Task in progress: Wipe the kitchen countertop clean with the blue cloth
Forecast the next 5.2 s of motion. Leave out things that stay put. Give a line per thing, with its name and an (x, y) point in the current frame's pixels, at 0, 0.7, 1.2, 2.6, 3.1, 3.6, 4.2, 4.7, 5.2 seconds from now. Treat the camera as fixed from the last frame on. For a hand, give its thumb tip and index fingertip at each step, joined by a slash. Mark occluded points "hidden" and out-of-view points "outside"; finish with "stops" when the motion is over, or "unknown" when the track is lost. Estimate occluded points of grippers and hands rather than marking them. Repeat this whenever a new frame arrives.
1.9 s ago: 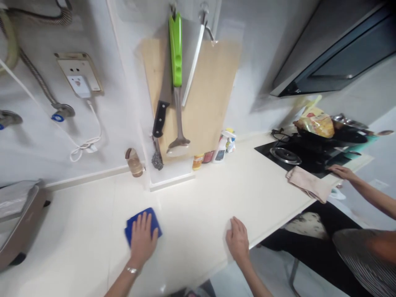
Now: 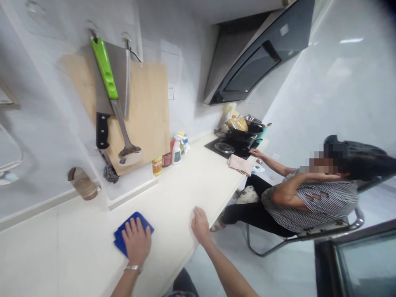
blue cloth: (133, 233) (149, 238) (161, 226) (138, 219) (168, 241) (183, 224) (182, 224) (173, 214) (170, 219)
left hand: (146, 228)/(137, 219) (81, 274)/(72, 264) (78, 281)/(70, 270) (80, 283)/(71, 273) (78, 282)/(68, 272) (79, 282)/(69, 271) (79, 282)/(70, 270) (79, 280)/(70, 269) (81, 278)/(71, 269)
right hand: (196, 220)/(192, 210) (154, 236)/(151, 223) (161, 229)/(157, 217) (135, 222)/(137, 210) (166, 245)/(163, 231) (190, 216)/(192, 209) (186, 217)/(189, 218) (180, 216)/(187, 205) (176, 218)/(174, 210)

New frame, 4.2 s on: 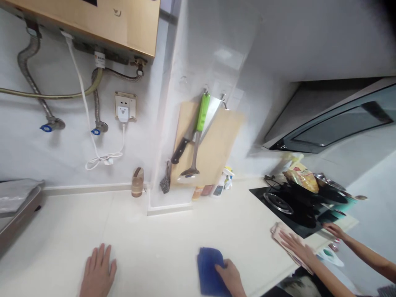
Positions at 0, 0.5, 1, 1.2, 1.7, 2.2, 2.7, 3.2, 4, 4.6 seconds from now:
blue cloth: (212, 271) (205, 250) (201, 255) (200, 257) (201, 258) (201, 257) (199, 256) (209, 239) (155, 236) (196, 293)
right hand: (218, 264)/(222, 268) (215, 258)/(223, 250) (209, 258)/(208, 247) (205, 252)/(204, 243) (203, 250)/(204, 249) (199, 246)/(200, 245) (198, 242)/(198, 232) (202, 234)/(204, 225) (144, 236)/(149, 223) outside/(180, 276)

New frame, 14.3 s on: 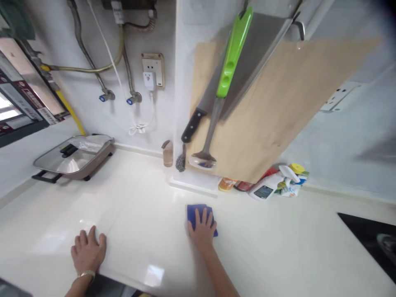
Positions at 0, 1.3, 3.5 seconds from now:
blue cloth: (202, 220) (152, 193) (160, 175)
right hand: (190, 222)/(197, 210) (141, 198)/(149, 186) unknown

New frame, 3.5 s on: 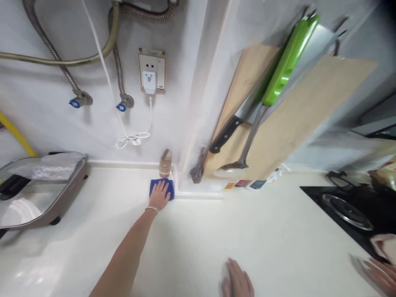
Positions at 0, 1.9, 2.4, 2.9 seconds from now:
blue cloth: (162, 190) (147, 182) (148, 177) (147, 200)
left hand: (169, 193)/(169, 184) (153, 185)/(153, 176) (154, 181)/(155, 173) (155, 204)/(156, 193)

